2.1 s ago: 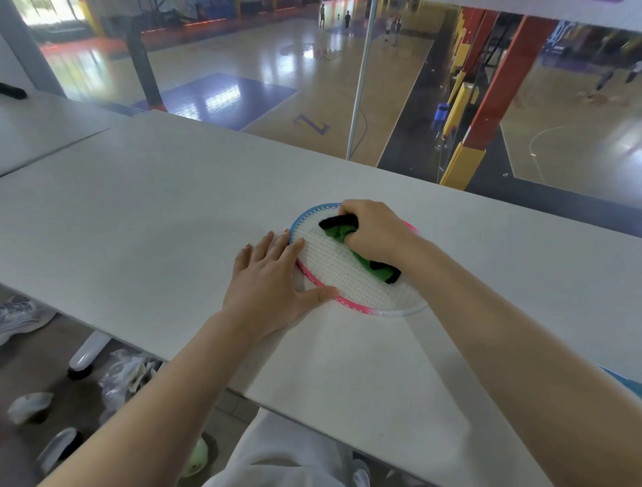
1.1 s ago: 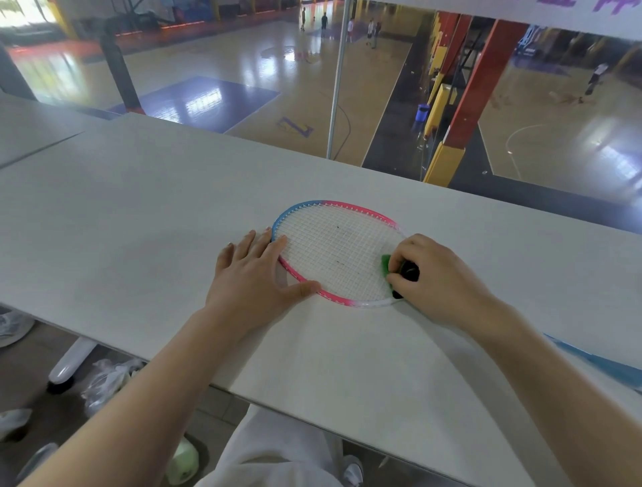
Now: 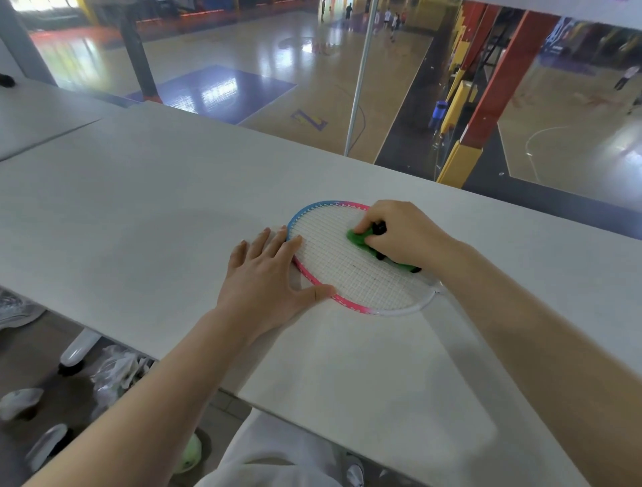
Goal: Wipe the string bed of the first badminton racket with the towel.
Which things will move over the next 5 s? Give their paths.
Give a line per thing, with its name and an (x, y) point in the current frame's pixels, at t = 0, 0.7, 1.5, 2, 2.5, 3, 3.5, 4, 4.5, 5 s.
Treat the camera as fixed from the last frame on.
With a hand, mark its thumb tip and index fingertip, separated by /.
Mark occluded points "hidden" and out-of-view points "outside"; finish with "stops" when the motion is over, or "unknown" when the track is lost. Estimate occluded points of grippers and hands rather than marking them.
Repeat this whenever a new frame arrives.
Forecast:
green and black towel: (377, 246) (439, 274) (334, 207) (437, 264) (344, 210) (401, 244) (408, 244) (350, 211) (451, 269) (362, 216)
left hand: (334, 286)/(299, 231) (339, 285)/(333, 237) (357, 301)/(351, 253) stops
right hand: (366, 234)/(354, 233) (429, 267)/(414, 266) (327, 207)/(323, 208) (420, 258)/(413, 260) (337, 210)/(334, 211) (390, 236)/(383, 238) (398, 240)/(392, 240) (345, 205)/(341, 208) (433, 252)/(427, 255) (355, 208)/(352, 208)

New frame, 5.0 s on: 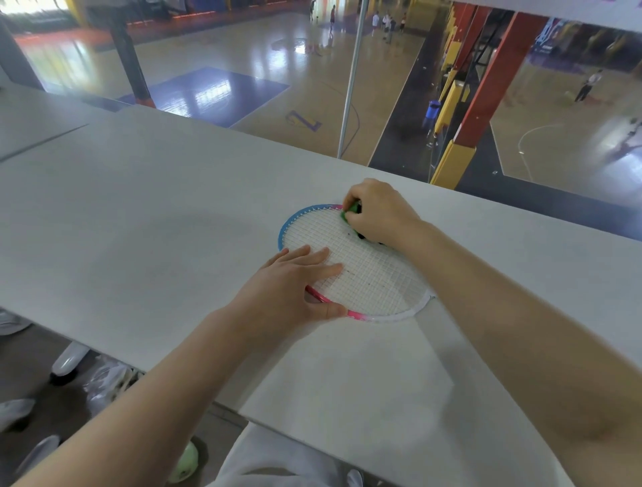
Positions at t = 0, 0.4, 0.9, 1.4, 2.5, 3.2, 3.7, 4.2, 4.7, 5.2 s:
pink, blue and white badminton racket: (357, 264) (358, 263) (357, 262) (357, 263) (360, 266) (362, 271) (370, 257) (377, 229) (375, 243) (367, 282)
green and black towel: (354, 219) (372, 225) (405, 233) (348, 198) (534, 294) outside stops
left hand: (349, 308)/(345, 259) (352, 306)/(344, 257) (348, 305)/(343, 257) (351, 303)/(343, 255) (353, 312)/(340, 260) (352, 316)/(341, 261) (344, 283)/(334, 243) (272, 188)/(295, 176) (270, 167)/(287, 172) (282, 202)/(297, 210)
right hand: (347, 211)/(345, 211) (368, 214)/(365, 218) (400, 234)/(399, 240) (343, 203)/(342, 205) (487, 258)/(481, 258) (458, 305)/(465, 311) (476, 295)/(480, 310) (506, 287)/(504, 299) (515, 289)/(510, 298) (496, 320)/(499, 330)

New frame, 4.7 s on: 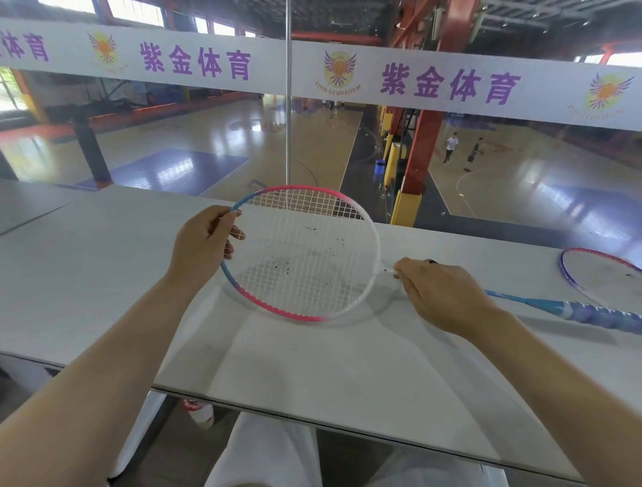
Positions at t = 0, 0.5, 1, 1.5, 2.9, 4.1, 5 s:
pink, blue and white badminton racket: (303, 253) (303, 285) (305, 299) (305, 309) (292, 303) stops
green and black towel: (431, 262) (431, 262) (431, 262) (431, 262) (387, 268) (217, 278) (230, 282)
left hand: (226, 213)/(239, 215) (238, 238)/(250, 243) (244, 261)/(251, 274) (246, 269)/(252, 275) (261, 331)/(249, 274) stops
right hand: (401, 273)/(403, 281) (397, 297)/(403, 306) (395, 307)/(401, 316) (393, 313)/(398, 316) (399, 273)/(394, 266) (247, 326)/(249, 320) (267, 324)/(257, 324)

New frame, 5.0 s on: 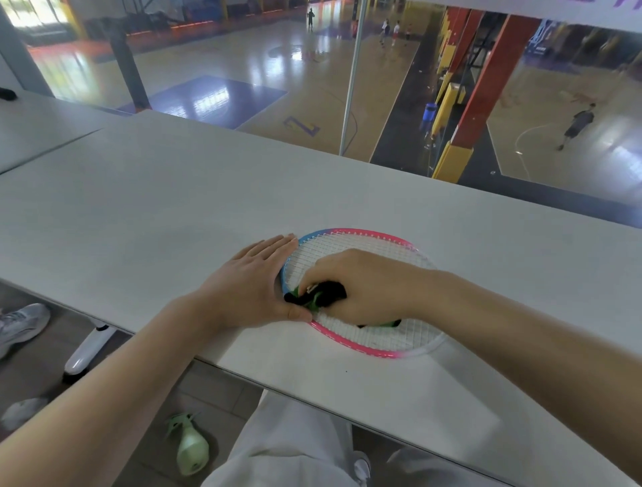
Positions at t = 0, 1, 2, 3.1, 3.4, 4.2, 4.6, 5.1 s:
green and black towel: (323, 296) (355, 227) (339, 316) (357, 255) (346, 261) (374, 258) (386, 241) (389, 290)
right hand: (323, 303)/(311, 301) (353, 231)/(355, 226) (326, 320)/(331, 318) (353, 258)/(353, 257) (344, 262)/(349, 261) (366, 260)/(370, 258) (382, 241)/(388, 238) (377, 293)/(381, 288)

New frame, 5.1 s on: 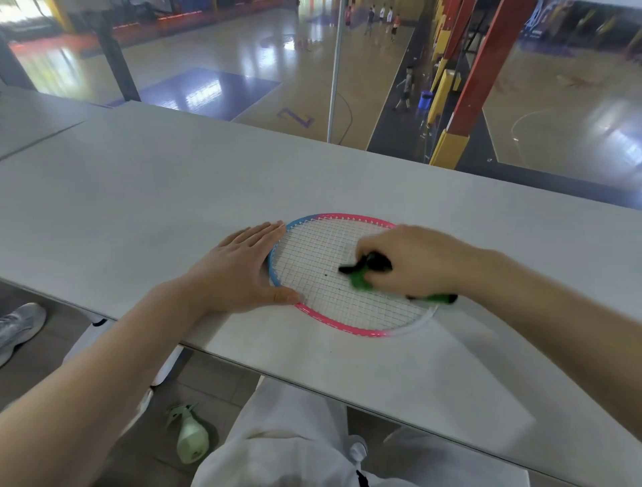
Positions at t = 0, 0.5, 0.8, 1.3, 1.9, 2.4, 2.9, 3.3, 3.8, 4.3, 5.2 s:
green and black towel: (371, 271) (410, 329) (404, 234) (414, 295) (439, 332) (427, 241) (438, 277) (434, 289) (360, 309) (293, 285) (293, 273)
right hand: (360, 276)/(365, 270) (376, 329)/(365, 319) (396, 233)/(400, 228) (397, 298)/(391, 287) (408, 330)/(394, 318) (420, 239)/(422, 236) (434, 280)/(419, 275) (426, 293)/(418, 288) (353, 315)/(348, 305) (296, 288)/(281, 285) (302, 276)/(285, 270)

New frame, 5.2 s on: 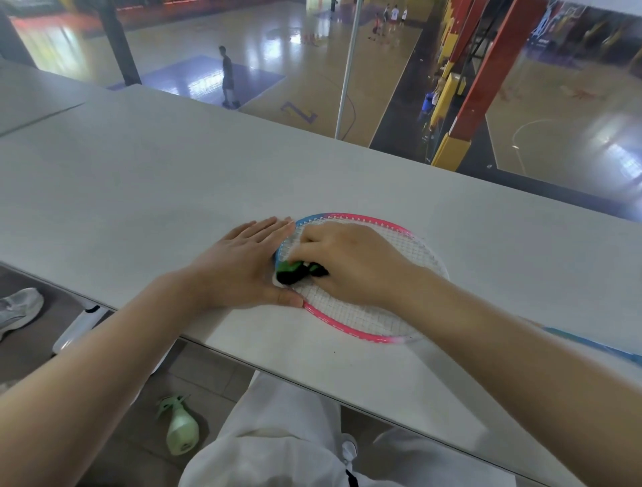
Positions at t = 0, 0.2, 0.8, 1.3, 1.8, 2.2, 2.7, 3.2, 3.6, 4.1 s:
green and black towel: (299, 271) (299, 270) (415, 314) (384, 298) (336, 279) (413, 304) (282, 252) (403, 294) (360, 276) (310, 251)
right hand: (308, 274)/(291, 267) (312, 273)/(291, 268) (412, 321)/(403, 318) (380, 294)/(370, 285) (334, 278)/(326, 267) (410, 307)/(401, 297) (282, 246)/(275, 240) (405, 290)/(402, 293) (363, 271)/(368, 273) (311, 246)/(308, 252)

